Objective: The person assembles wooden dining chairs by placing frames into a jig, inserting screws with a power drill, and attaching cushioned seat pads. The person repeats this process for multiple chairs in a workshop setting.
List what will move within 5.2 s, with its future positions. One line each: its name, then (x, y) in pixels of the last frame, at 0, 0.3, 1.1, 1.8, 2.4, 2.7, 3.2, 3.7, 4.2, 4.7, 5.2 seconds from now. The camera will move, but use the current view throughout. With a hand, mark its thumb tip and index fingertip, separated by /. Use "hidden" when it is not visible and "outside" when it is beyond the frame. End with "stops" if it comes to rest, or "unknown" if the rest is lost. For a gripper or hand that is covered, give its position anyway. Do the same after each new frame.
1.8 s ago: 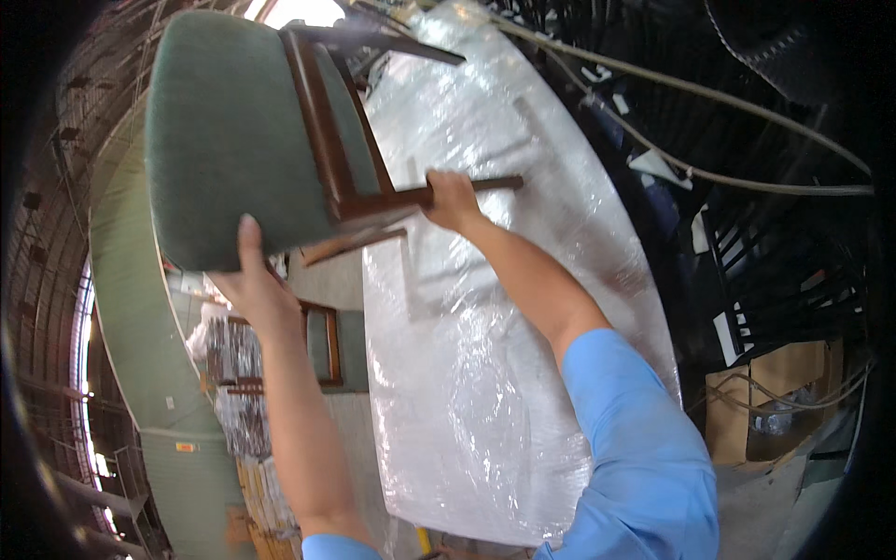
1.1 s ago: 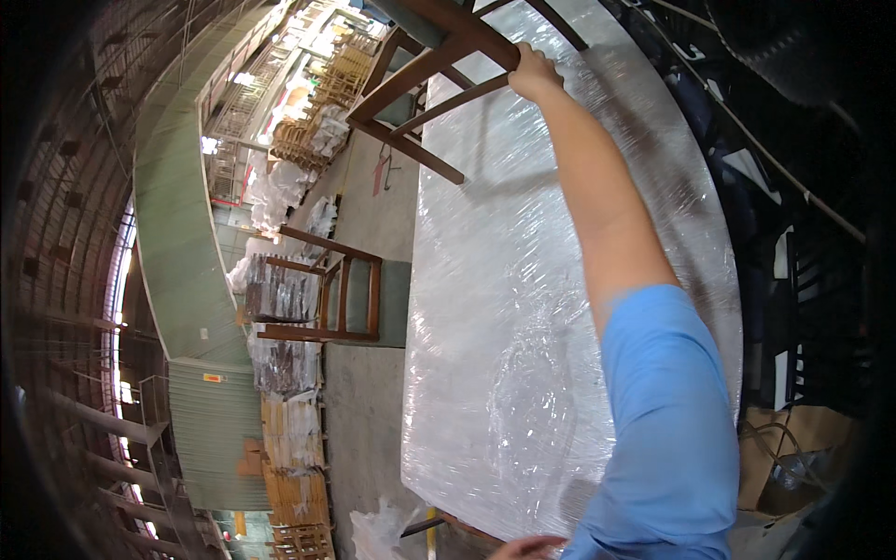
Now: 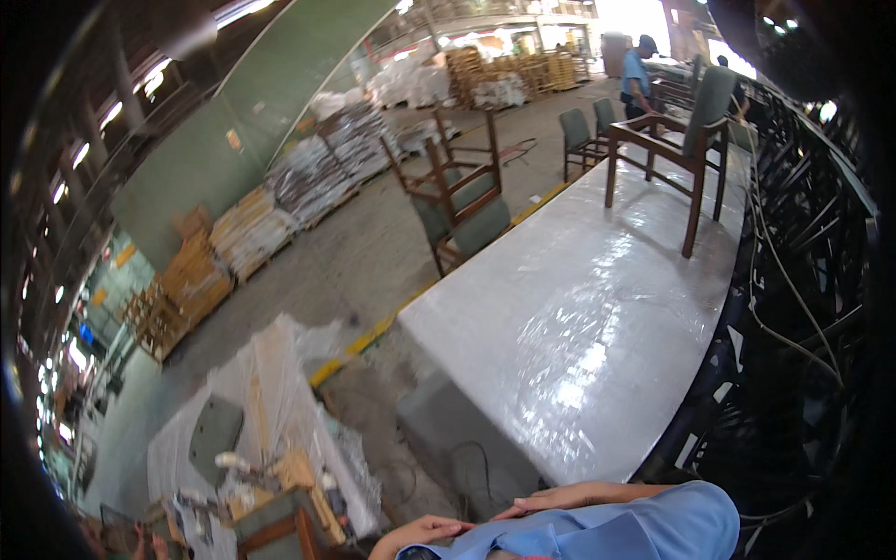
wooden chair with green padded backrest: (280, 532) (280, 532) (280, 532) outside outside hidden hidden (570, 315) (600, 215) (612, 179) (619, 181)
left hand: (458, 532)/(470, 530) outside outside outside unknown
right hand: (511, 505)/(496, 526) outside outside outside outside outside unknown

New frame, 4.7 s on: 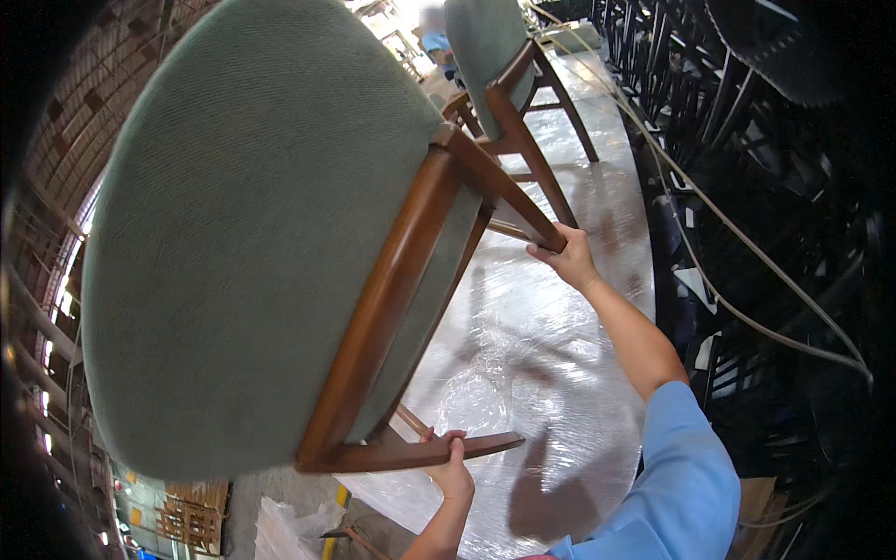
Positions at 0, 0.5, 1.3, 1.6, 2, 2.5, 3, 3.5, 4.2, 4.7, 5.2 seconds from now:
wooden chair with green padded backrest: (392, 287) (426, 243) (475, 231) (467, 202) stops
left hand: (456, 441)/(429, 430) (492, 337)/(468, 335) (529, 387)/(500, 370) (486, 549)/(482, 545) outside unknown
right hand: (527, 249)/(535, 235) (535, 195)/(567, 190) (570, 397)/(571, 401) (534, 539)/(539, 537) outside unknown

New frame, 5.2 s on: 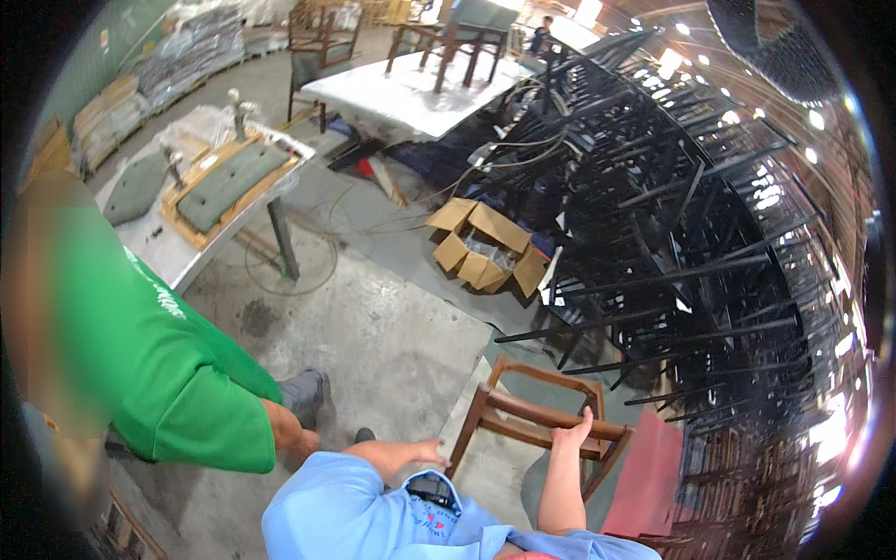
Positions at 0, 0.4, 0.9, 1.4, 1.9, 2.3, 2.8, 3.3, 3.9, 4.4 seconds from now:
bare wooden chair frame: (543, 427) (503, 362) (420, 327) (387, 308) (314, 255) (255, 204) (258, 208) (265, 215) stops
left hand: (446, 465)/(441, 442) (424, 369)/(420, 356) (355, 337)/(345, 325) (332, 324)/(320, 325) (247, 258)/(246, 269) (194, 213)/(203, 232) (198, 219)/(208, 238) stops
right hand: (587, 405)/(576, 400) (590, 368)/(563, 353) (493, 284)/(470, 284) (480, 258)/(480, 267) (385, 197)/(383, 218) (311, 140)/(310, 154) (301, 144)/(303, 158) (302, 147)/(310, 153) (202, 200)/(199, 184) (198, 187)/(196, 181)

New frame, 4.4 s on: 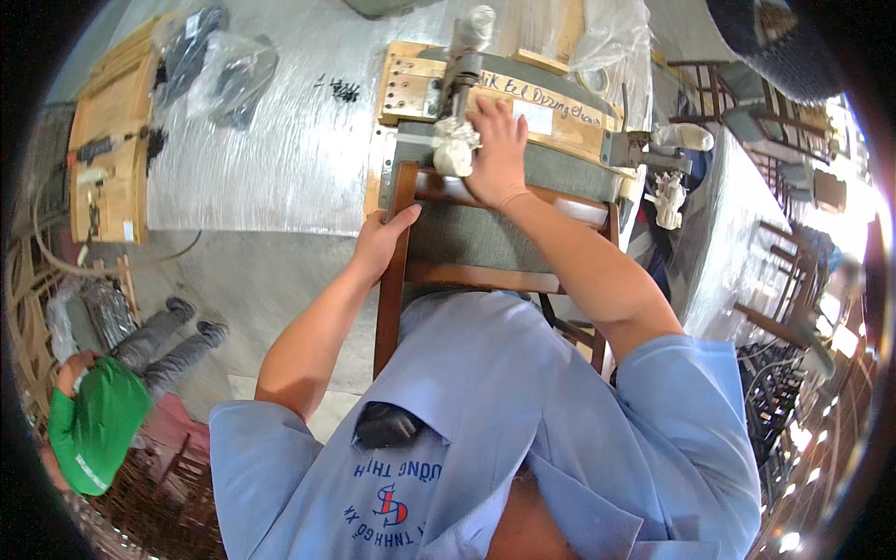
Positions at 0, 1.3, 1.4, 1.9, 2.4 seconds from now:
metal toggle clamp with cloth-wrapped ends: (459, 87) (445, 118) (438, 107) stops
metal toggle clamp with cloth-wrapped ends: (661, 157) (661, 157) (661, 157) (625, 159) (627, 152)
left hand: (414, 208)/(407, 219) (412, 202)/(410, 211) (411, 203)/(412, 212) (401, 199)/(393, 207) (359, 178)/(352, 186)
right hand: (463, 137)/(478, 108) (469, 25)/outside (593, 50)/(638, 14) (640, 48)/(639, 49) (623, 76)/(615, 89)

